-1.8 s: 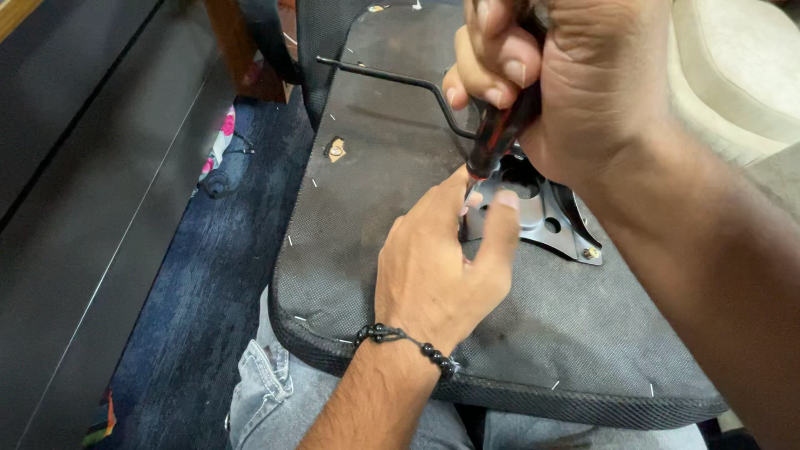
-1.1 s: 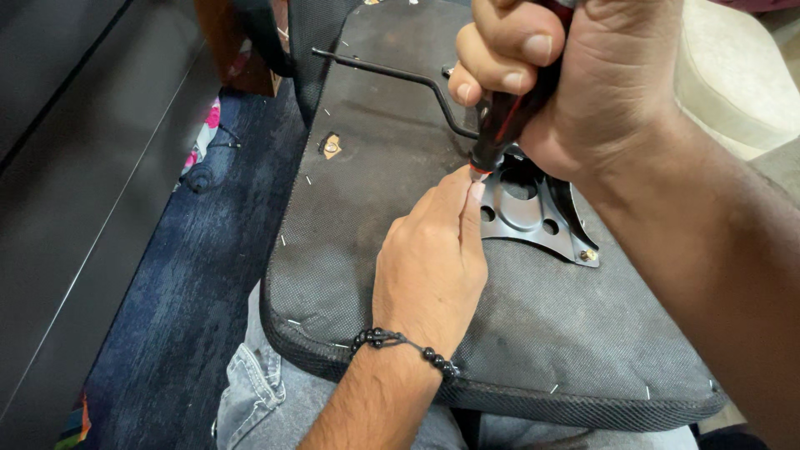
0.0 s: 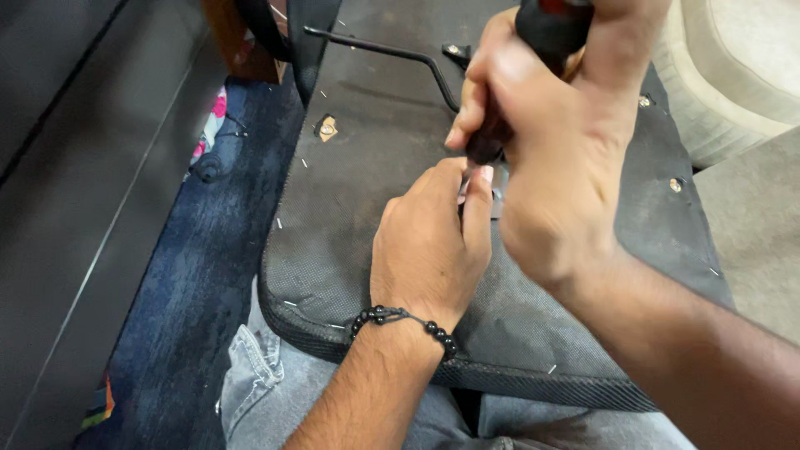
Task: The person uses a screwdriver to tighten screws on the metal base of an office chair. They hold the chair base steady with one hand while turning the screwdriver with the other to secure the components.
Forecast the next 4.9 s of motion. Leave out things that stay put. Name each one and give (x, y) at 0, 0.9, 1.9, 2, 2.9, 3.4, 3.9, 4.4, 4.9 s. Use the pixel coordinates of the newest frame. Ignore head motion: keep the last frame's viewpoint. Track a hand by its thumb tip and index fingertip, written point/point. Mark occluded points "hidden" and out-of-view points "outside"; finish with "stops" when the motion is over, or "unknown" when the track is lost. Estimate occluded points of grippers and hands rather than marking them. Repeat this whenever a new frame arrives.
left hand: (485, 175)/(472, 181) (478, 181)/(471, 185) (478, 198)/(471, 186) (477, 201)/(467, 177) (482, 194)/(460, 179) (477, 200)/(486, 162) (481, 203)/(483, 190) stops
right hand: (509, 60)/outside (567, 31)/outside (677, 220)/(620, 199) (642, 241)/(601, 239) (588, 282)/(580, 333) (579, 270)/(536, 290) (547, 272)/(529, 293) (573, 253)/(535, 274) (572, 262)/(542, 266)

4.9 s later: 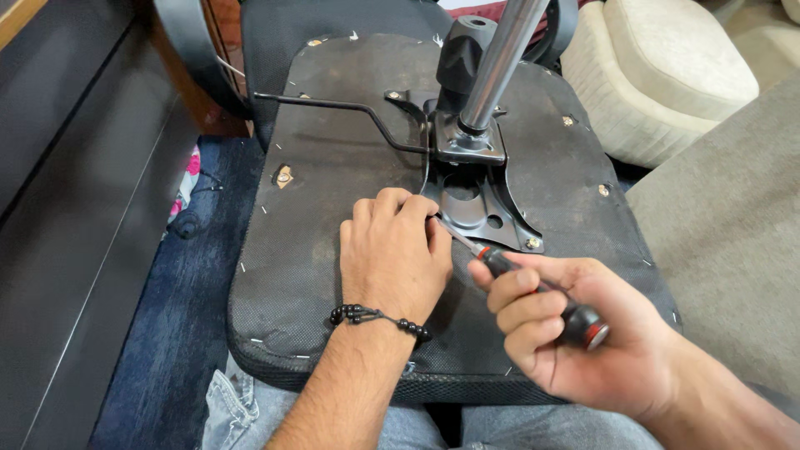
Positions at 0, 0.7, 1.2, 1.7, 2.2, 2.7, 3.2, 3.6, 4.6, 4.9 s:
left hand: (435, 223)/(431, 210) (448, 242)/(450, 220) (453, 237)/(452, 217) (455, 240)/(452, 217) (453, 240)/(452, 219) (453, 241)/(452, 218) (451, 241)/(448, 221) (452, 239)/(449, 219) (453, 234)/(449, 215) (454, 234)/(450, 213)
right hand: (515, 262)/(488, 268) (494, 265)/(463, 279) (508, 249)/(497, 258) (508, 269)/(492, 288) (506, 246)/(481, 283) (508, 255)/(497, 273) (521, 252)/(501, 285) (497, 280)/(490, 285) (522, 275)/(514, 267) (528, 270)/(540, 277)

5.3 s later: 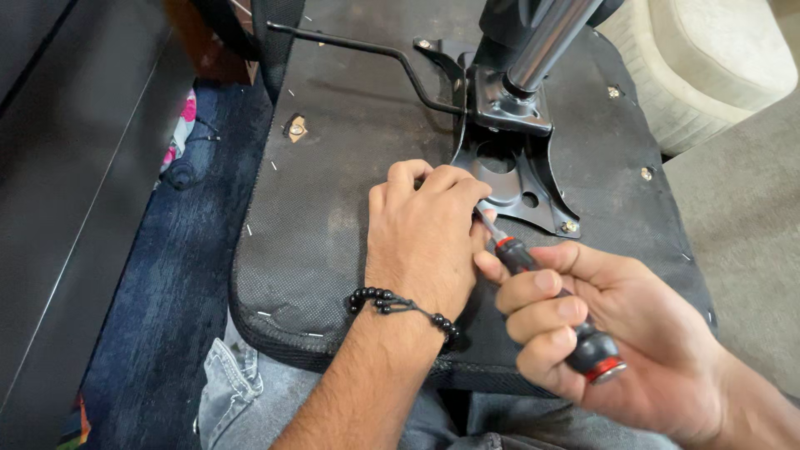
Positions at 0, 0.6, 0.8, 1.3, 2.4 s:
left hand: (483, 220)/(487, 192) (479, 221)/(485, 192) (487, 220)/(483, 195) (489, 214)/(481, 190) (582, 242)/(569, 228)
right hand: (537, 248)/(496, 261) (512, 235)/(505, 278) (523, 234)/(531, 281) (637, 305)/(648, 300) outside

